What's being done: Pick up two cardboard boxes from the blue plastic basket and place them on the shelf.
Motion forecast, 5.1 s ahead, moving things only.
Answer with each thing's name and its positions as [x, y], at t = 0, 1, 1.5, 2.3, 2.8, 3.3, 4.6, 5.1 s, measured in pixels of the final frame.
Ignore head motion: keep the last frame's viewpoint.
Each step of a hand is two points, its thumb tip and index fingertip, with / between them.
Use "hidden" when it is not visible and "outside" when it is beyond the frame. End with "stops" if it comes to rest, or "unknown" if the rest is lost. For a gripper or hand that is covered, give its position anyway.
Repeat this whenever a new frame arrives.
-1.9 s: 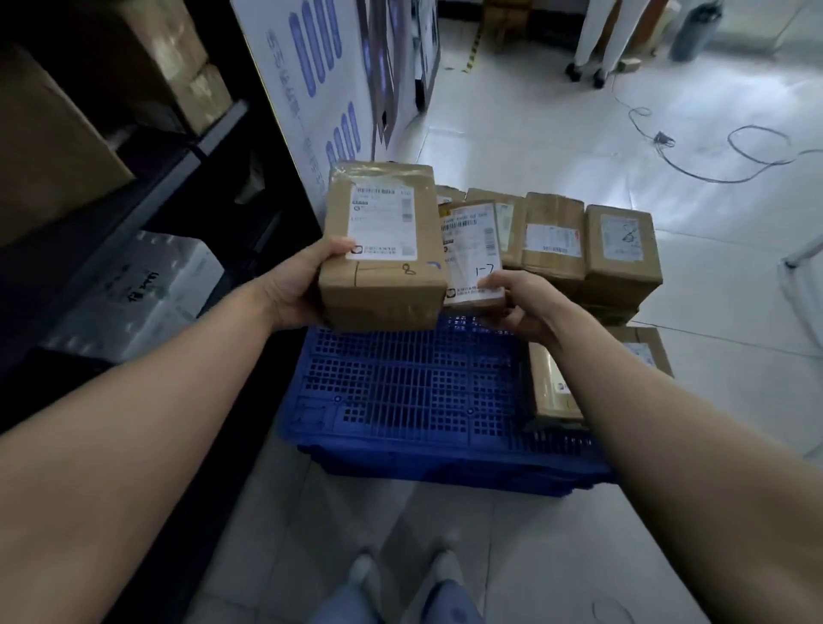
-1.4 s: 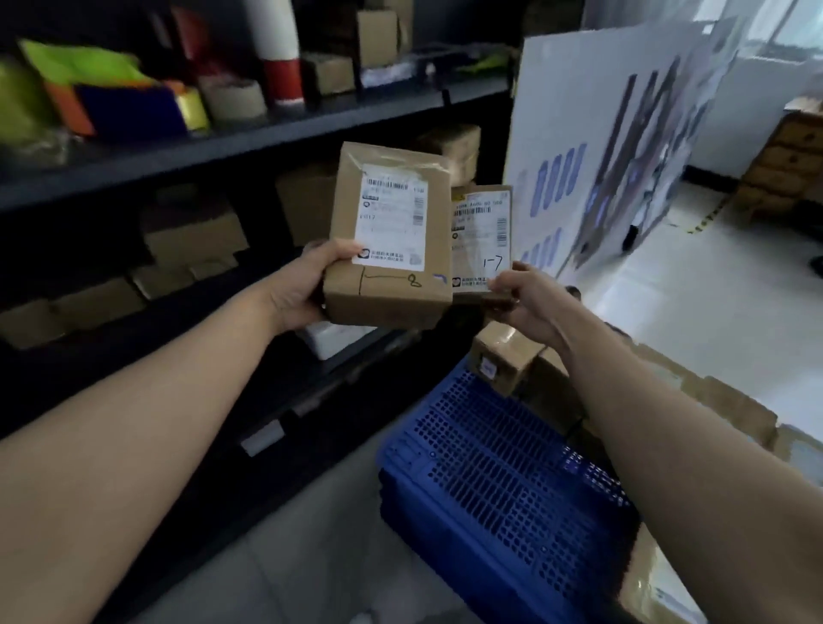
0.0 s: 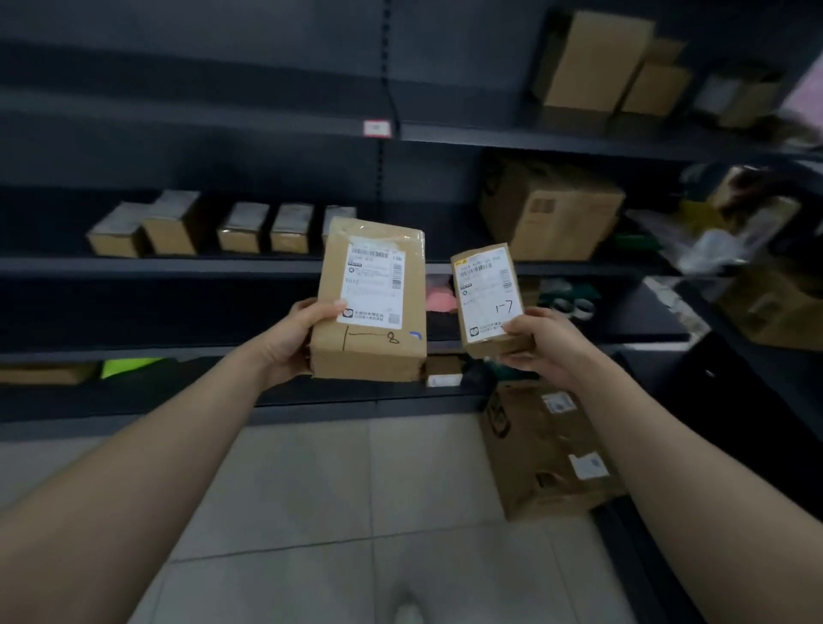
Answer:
cardboard box marked 1-8 below its label: [370, 300] outside outside outside outside outside outside outside
small cardboard box marked 1-7: [489, 300] [121, 210] [45, 204] [55, 224] [70, 225] stops
left hand: [352, 306]/[338, 304] outside outside outside outside outside outside outside
right hand: [501, 327]/[512, 312] [110, 220]/[117, 213] [22, 206]/[40, 209] [25, 221]/[39, 228] [16, 209]/[22, 217] outside outside outside

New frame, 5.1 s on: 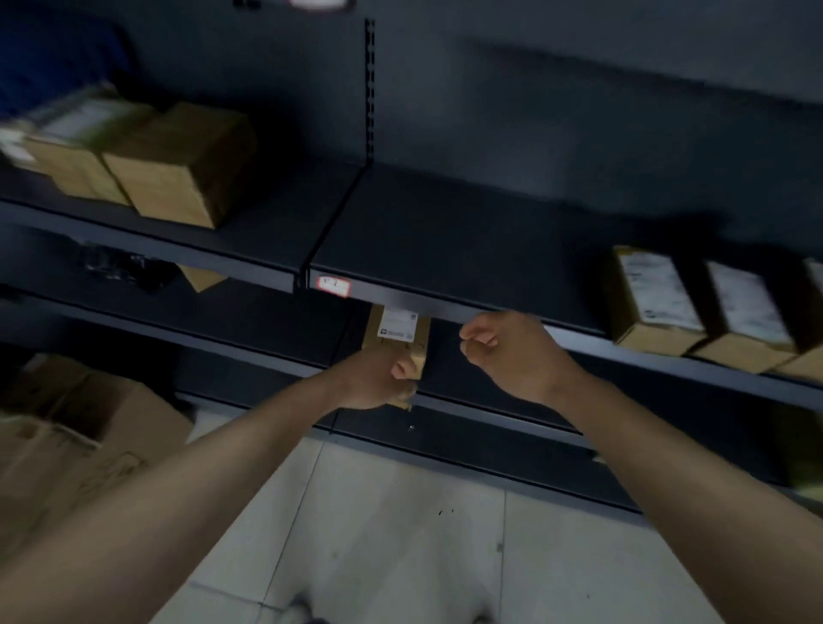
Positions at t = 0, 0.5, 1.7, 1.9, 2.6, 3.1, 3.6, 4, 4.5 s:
left hand: [414, 387]/[417, 378] outside/[803, 68] unknown
right hand: [463, 340]/[456, 333] outside unknown

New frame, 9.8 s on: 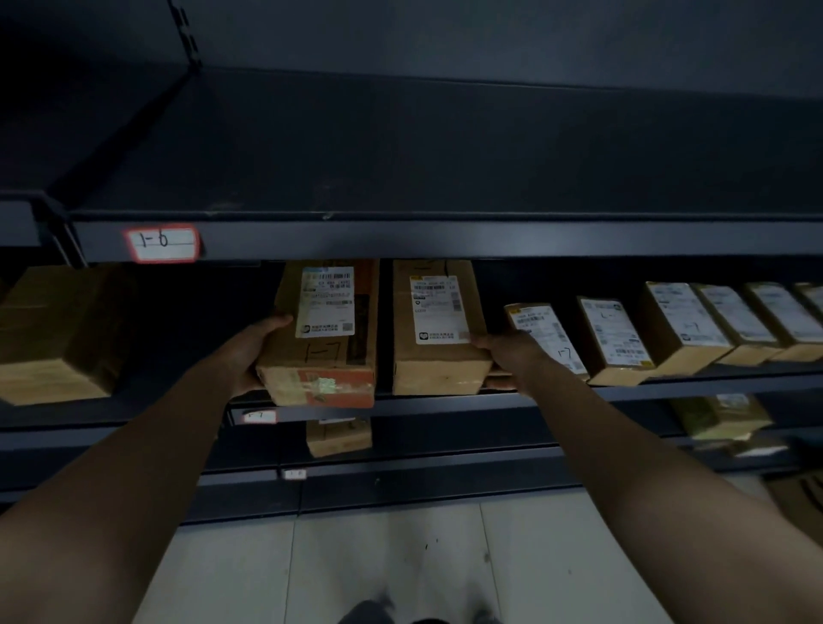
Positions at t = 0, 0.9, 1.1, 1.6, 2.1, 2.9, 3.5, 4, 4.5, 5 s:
cardboard box with orange stripe: [323, 332] [388, 369] stops
left hand: [295, 318]/[302, 335] outside outside unknown
right hand: [467, 340]/[475, 348] outside outside unknown

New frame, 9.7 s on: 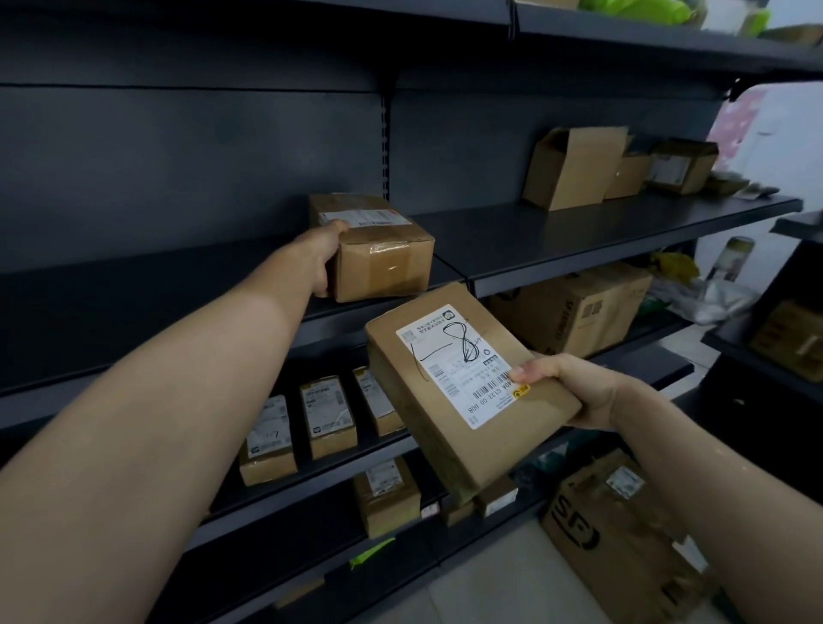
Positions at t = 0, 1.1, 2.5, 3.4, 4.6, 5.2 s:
cardboard box with large 1-8 on its label: [468, 386] outside [313, 531] [363, 607] hidden hidden
left hand: [354, 221]/[350, 244] [345, 569]/[349, 568] [304, 565]/[311, 549] [516, 387]/[512, 358] unknown
right hand: [513, 387]/[485, 373] [378, 609]/[375, 600] [324, 524]/[334, 522] [565, 376]/[572, 344] unknown

